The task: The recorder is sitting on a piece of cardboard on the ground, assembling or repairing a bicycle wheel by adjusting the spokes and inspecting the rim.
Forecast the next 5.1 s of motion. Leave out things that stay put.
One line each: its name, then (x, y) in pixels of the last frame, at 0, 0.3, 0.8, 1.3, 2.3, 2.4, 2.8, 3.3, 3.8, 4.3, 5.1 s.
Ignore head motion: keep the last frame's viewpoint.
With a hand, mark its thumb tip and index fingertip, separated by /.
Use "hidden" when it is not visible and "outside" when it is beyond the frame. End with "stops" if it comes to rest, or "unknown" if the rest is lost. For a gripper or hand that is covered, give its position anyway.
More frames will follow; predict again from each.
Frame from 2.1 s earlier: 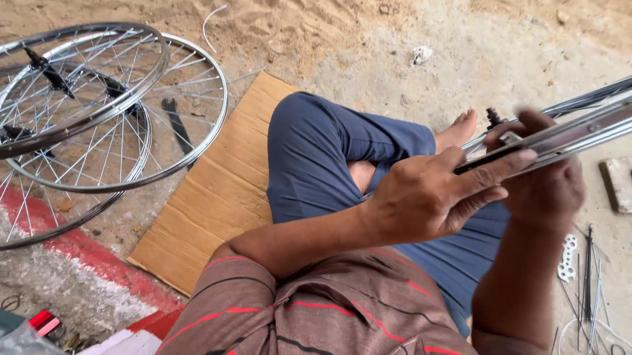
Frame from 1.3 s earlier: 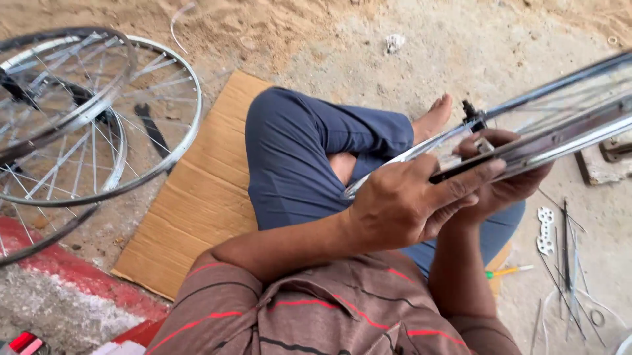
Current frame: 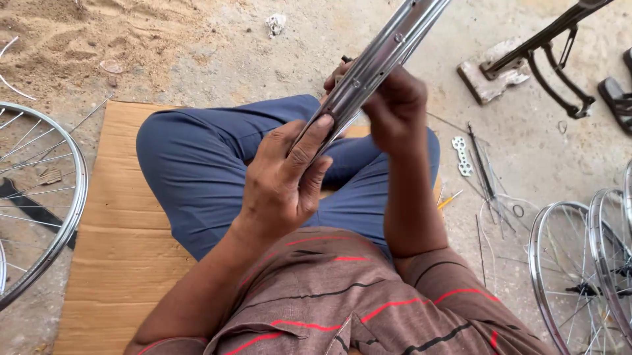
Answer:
chrome spoked bicycle wheel: (367, 71) (361, 78) (328, 142) (336, 136) (365, 101) (376, 114) (382, 102) (378, 94) (356, 91) (413, 57) (396, 33)
small metal spoke wrench: hidden (368, 89) hidden hidden (353, 101) (355, 102) (362, 107) (350, 105) (370, 110) hidden hidden
left hand: (333, 159)/(315, 117) (327, 141)/(318, 102) (302, 135)/(298, 107) (322, 143)/(315, 116) (357, 167)/(311, 116) (364, 170)/(313, 113) (366, 169)/(312, 117) (361, 166)/(306, 117) (337, 161)/(295, 126) (333, 171)/(324, 145) (341, 142)/(333, 102)
right hand: (354, 84)/(366, 67) (376, 81)/(383, 64) (354, 105)/(340, 111) unknown

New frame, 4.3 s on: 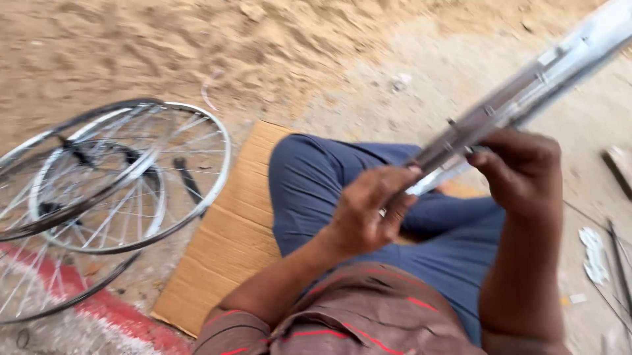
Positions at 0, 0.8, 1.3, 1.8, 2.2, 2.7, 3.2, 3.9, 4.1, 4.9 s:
chrome spoked bicycle wheel: (509, 108) (498, 86) (481, 88) (479, 91) (486, 99) (489, 99) (478, 89) (487, 123) (490, 106) (460, 114)
small metal spoke wrench: hidden hidden hidden hidden hidden hidden hidden hidden (437, 169) (460, 135)
left hand: (412, 192)/(412, 165) (427, 166)/(429, 131) (427, 167)/(429, 131) (436, 171)/(440, 139) (438, 173)/(442, 141) (434, 177)/(440, 144) (424, 164)/(432, 128) (432, 187)/(440, 154) (426, 188)/(427, 154) (400, 182)/(405, 145)
right hand: (463, 152)/(470, 141) (448, 145)/(442, 134) (413, 151)/(416, 127) (424, 147)/(419, 132) (417, 149)/(425, 127) (431, 157)/(419, 135) (402, 147)/(405, 126) (413, 156)/(417, 141) (420, 160)/(418, 141) (451, 137)/(455, 124)

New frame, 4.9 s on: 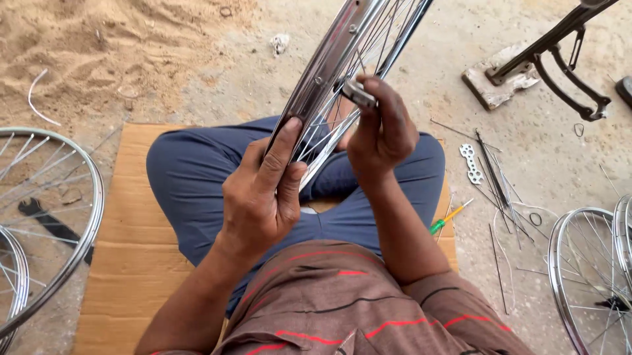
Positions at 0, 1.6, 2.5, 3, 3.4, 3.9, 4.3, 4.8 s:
chrome spoked bicycle wheel: (346, 74) (306, 145) (342, 103) (348, 104) (346, 108) (360, 107) (384, 115) (379, 111)
small metal spoke wrench: (357, 94) hidden hidden hidden hidden hidden (346, 151) (347, 138)
left hand: (306, 165)/(295, 124) (294, 152)/(280, 124) (339, 166)/(310, 120) (340, 178)/(289, 121) (332, 180)/(287, 130) (344, 178)/(296, 126) (349, 202)/(303, 147) (350, 192)/(306, 139)

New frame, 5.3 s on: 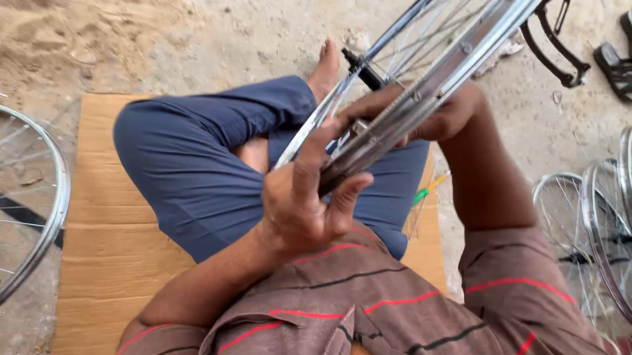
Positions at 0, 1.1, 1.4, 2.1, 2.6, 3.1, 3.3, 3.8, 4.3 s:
chrome spoked bicycle wheel: (405, 84) (348, 69) (340, 52) (360, 38) (350, 41) (368, 68) (370, 70) (359, 70) (369, 79)
small metal spoke wrench: (360, 127) (367, 70) (373, 47) hidden hidden (335, 84) (340, 89) (335, 80) (344, 94)
left hand: (355, 180)/(309, 122) (333, 144)/(295, 93) (313, 129)/(301, 86) (325, 132)/(292, 80) (330, 134)/(280, 79) (342, 156)/(295, 104) (342, 155)/(294, 103) (341, 145)/(289, 93) (347, 164)/(303, 112)
right hand: (386, 148)/(343, 111) (343, 75)/(361, 57) (366, 58)/(368, 40) (358, 81)/(323, 50) (322, 101)/(315, 69) (358, 112)/(326, 81) (317, 108)/(328, 80) (318, 94)/(334, 72) (371, 123)/(328, 90)

